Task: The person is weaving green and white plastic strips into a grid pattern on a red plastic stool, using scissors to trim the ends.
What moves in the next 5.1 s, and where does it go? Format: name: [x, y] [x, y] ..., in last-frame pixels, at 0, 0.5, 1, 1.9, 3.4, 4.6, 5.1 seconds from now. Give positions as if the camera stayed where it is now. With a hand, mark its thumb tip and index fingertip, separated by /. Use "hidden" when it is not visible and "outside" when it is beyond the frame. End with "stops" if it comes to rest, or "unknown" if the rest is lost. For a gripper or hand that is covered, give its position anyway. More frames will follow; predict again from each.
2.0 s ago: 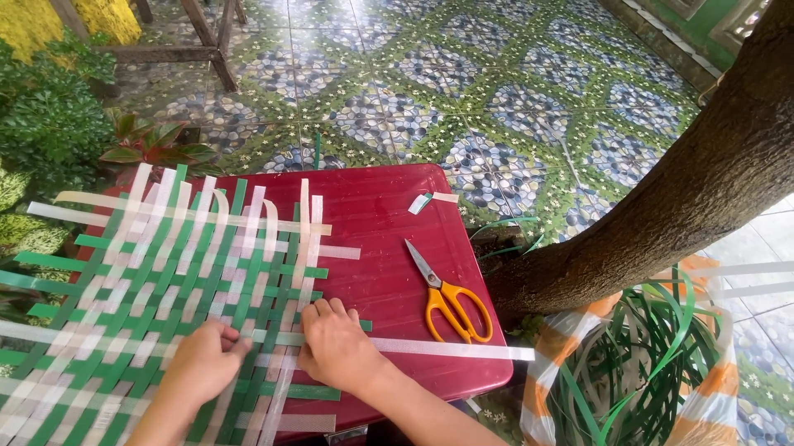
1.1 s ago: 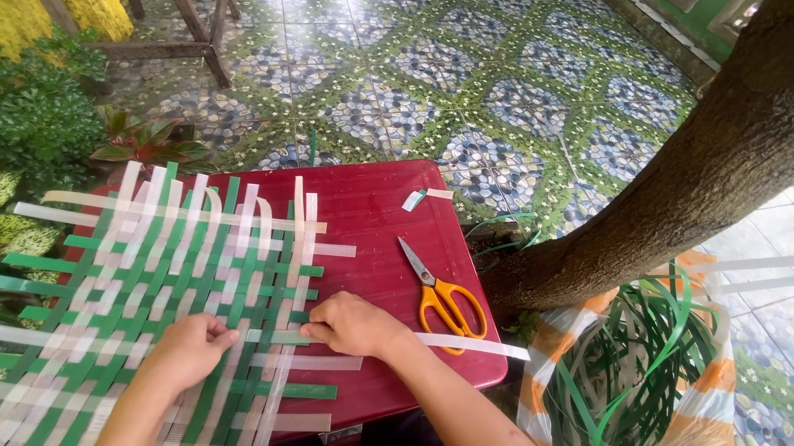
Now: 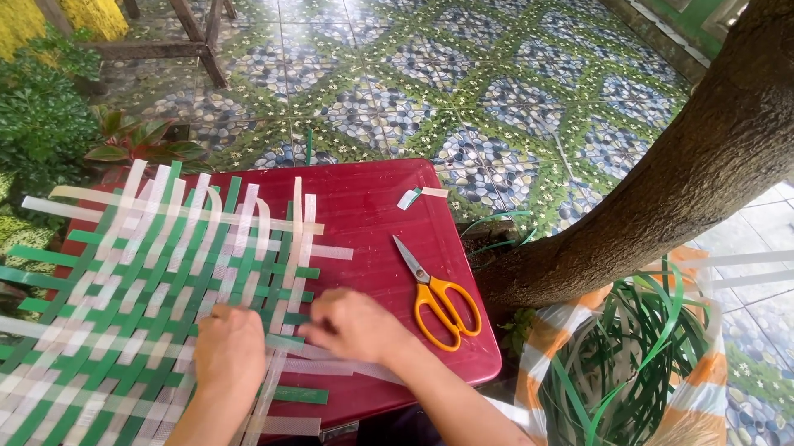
orange-handled scissors: [429, 286] [429, 288] [351, 317] [298, 373] [299, 365] [291, 370] [287, 366]
left hand: [230, 342]/[230, 336] [228, 369]/[223, 329] [312, 373]/[316, 346] [313, 399]/[306, 397] [223, 400]/[216, 317] [226, 397]/[190, 306] [224, 394]/[189, 308]
right hand: [306, 329]/[337, 335] [426, 321]/[452, 299] [357, 353]/[371, 335] [276, 320]/[293, 337] [247, 343]/[290, 360] [248, 341]/[270, 350] [238, 373]/[275, 351]

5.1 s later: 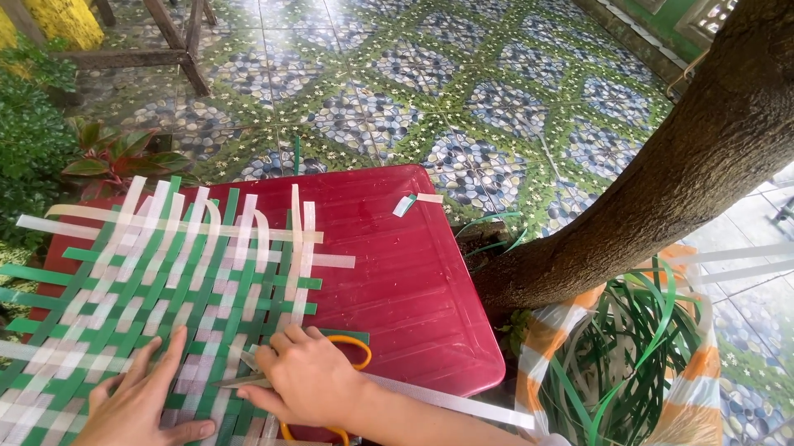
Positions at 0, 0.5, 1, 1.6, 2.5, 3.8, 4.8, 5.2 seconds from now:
orange-handled scissors: [292, 382] [291, 380] [292, 371] [294, 352] [305, 345] [311, 342] [334, 325] [397, 273]
left hand: [224, 414]/[182, 326] [223, 423]/[183, 326] [225, 417]/[182, 325] [228, 418]/[185, 325] [240, 415]/[206, 325] [261, 338]/[242, 354] [238, 342]/[241, 350] [238, 341]/[238, 344]
right hand: [241, 393]/[277, 367] [316, 426]/[338, 363] [320, 407]/[329, 367] [311, 375]/[331, 342] [307, 359]/[334, 341] [331, 362]/[344, 323] [355, 346]/[364, 313] [401, 295]/[422, 279]

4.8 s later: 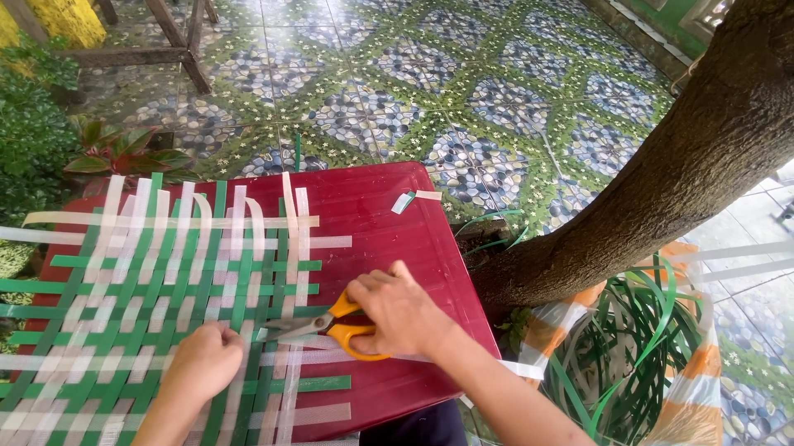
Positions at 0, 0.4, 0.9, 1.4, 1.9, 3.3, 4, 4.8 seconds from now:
orange-handled scissors: [330, 323] [394, 272] stops
long white plastic strip: [399, 354] [399, 354] [399, 354] [395, 357] [388, 329] [388, 338] [392, 341] [387, 332]
right hand: [350, 344]/[360, 311] [398, 293]/[420, 277] [401, 287]/[415, 274] [380, 364]/[387, 349] [383, 337]/[378, 328] [366, 323]/[334, 318] [330, 340]/[332, 333] [314, 344]/[317, 335]

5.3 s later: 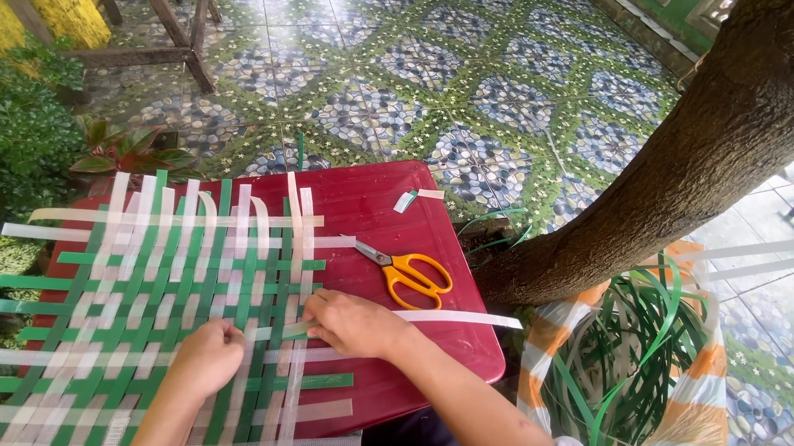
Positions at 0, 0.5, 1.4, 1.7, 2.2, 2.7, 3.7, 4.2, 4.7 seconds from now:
long white plastic strip: [385, 317] [378, 322] [381, 336] [371, 338] [370, 338] [370, 338] [377, 344] stops
left hand: [235, 338]/[242, 349] [238, 339]/[241, 345] [233, 383]/[181, 321] [234, 383]/[177, 321] [235, 384]/[177, 320] [236, 383]/[176, 323] [240, 375]/[201, 334] [254, 347]/[221, 347] [250, 348]/[220, 345]
right hand: [311, 333]/[313, 325] [301, 341]/[303, 327] [352, 343]/[368, 334] [351, 344]/[365, 337] [346, 346]/[359, 338] [347, 347]/[362, 336] [357, 353]/[381, 343] stops

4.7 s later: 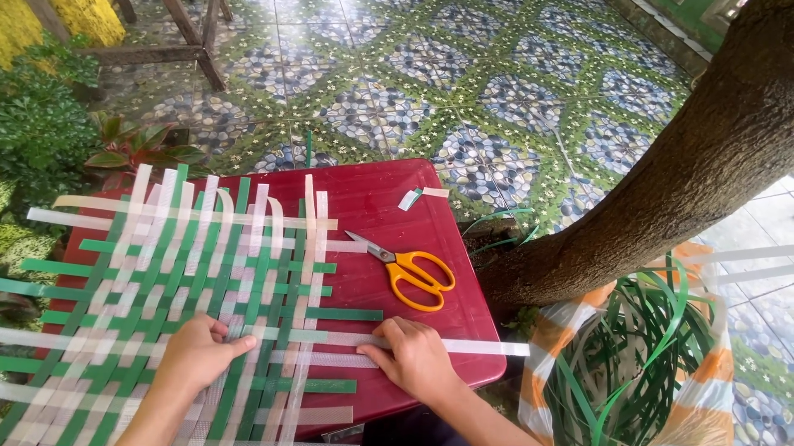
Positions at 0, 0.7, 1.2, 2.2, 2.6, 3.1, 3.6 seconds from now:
left hand: [255, 340]/[226, 337] [255, 339]/[227, 335] [254, 341]/[226, 336] [255, 340]/[226, 338] [256, 340]/[225, 337] [237, 337]/[228, 340] [251, 341]/[227, 347]

